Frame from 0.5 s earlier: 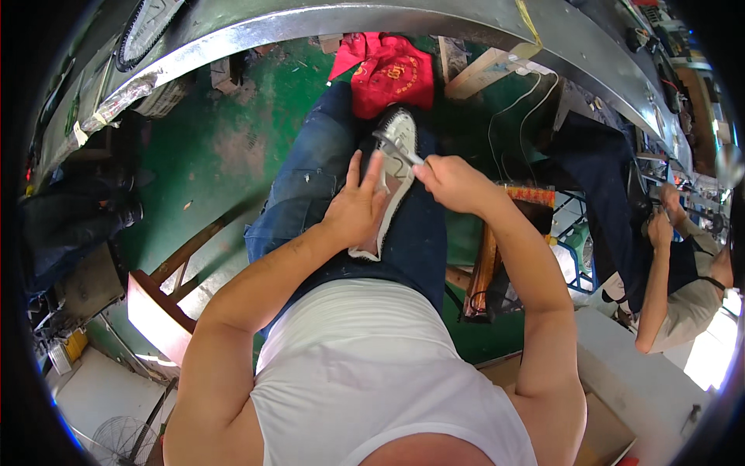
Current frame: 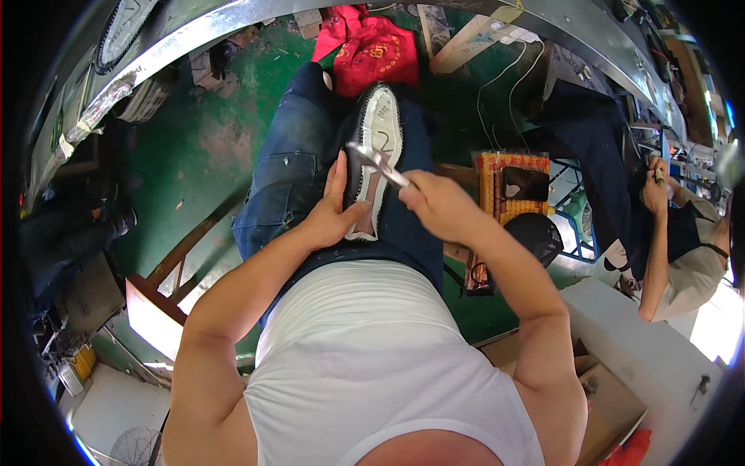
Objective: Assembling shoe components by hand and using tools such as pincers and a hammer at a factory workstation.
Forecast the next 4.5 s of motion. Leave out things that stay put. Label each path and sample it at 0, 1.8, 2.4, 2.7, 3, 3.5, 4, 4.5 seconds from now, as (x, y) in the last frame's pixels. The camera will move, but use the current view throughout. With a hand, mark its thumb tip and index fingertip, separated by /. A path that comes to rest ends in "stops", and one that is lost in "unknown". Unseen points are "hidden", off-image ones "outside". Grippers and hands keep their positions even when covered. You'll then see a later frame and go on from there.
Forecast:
metal lasting pincers: (382, 165) (558, 13) (560, 1) (561, 13) (536, 7) (550, 13) stops
black shoe with white insole and reddish laces: (126, 28) (126, 28) (126, 28) (134, 21) (113, 33) (245, 74) (334, 135) (358, 163)
left hand: (365, 207)/(336, 152) outside outside (116, 30)/(91, 48) (90, 42)/(107, 45) (177, 215)/(151, 144) (315, 77)/(326, 85) (357, 114)/(346, 118)
right hand: (402, 192)/(412, 193) (555, 30)/(574, 25) (564, 18)/(579, 19) (559, 21)/(575, 25) (534, 17)/(555, 22) outside/(325, 39) (352, 257)/(357, 183) (415, 164)/(407, 168)

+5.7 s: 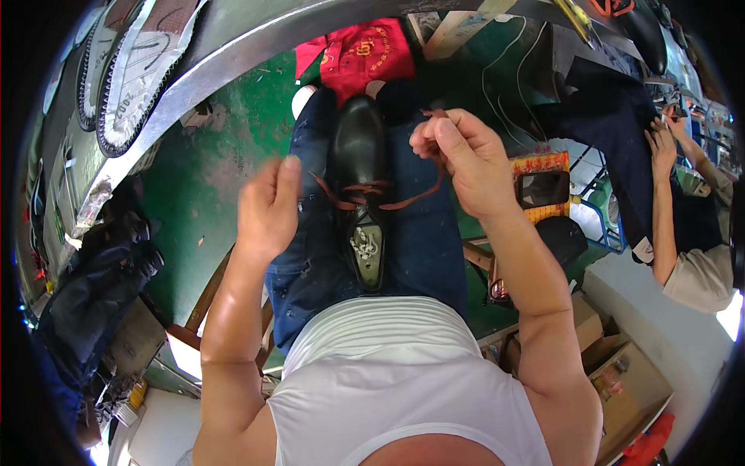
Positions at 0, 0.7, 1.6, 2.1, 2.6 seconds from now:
black shoe with white insole and reddish laces: (362, 190) (365, 210) (364, 198) (362, 192) (364, 192)
left hand: (307, 165)/(300, 174) (369, 200)/(373, 199) (351, 200)/(374, 181) (324, 177)/(336, 184) (393, 194)/(376, 188)
right hand: (439, 123)/(422, 133) (347, 109)/(341, 127) (378, 189)/(365, 183) (437, 235)/(447, 231) (396, 167)/(405, 166)

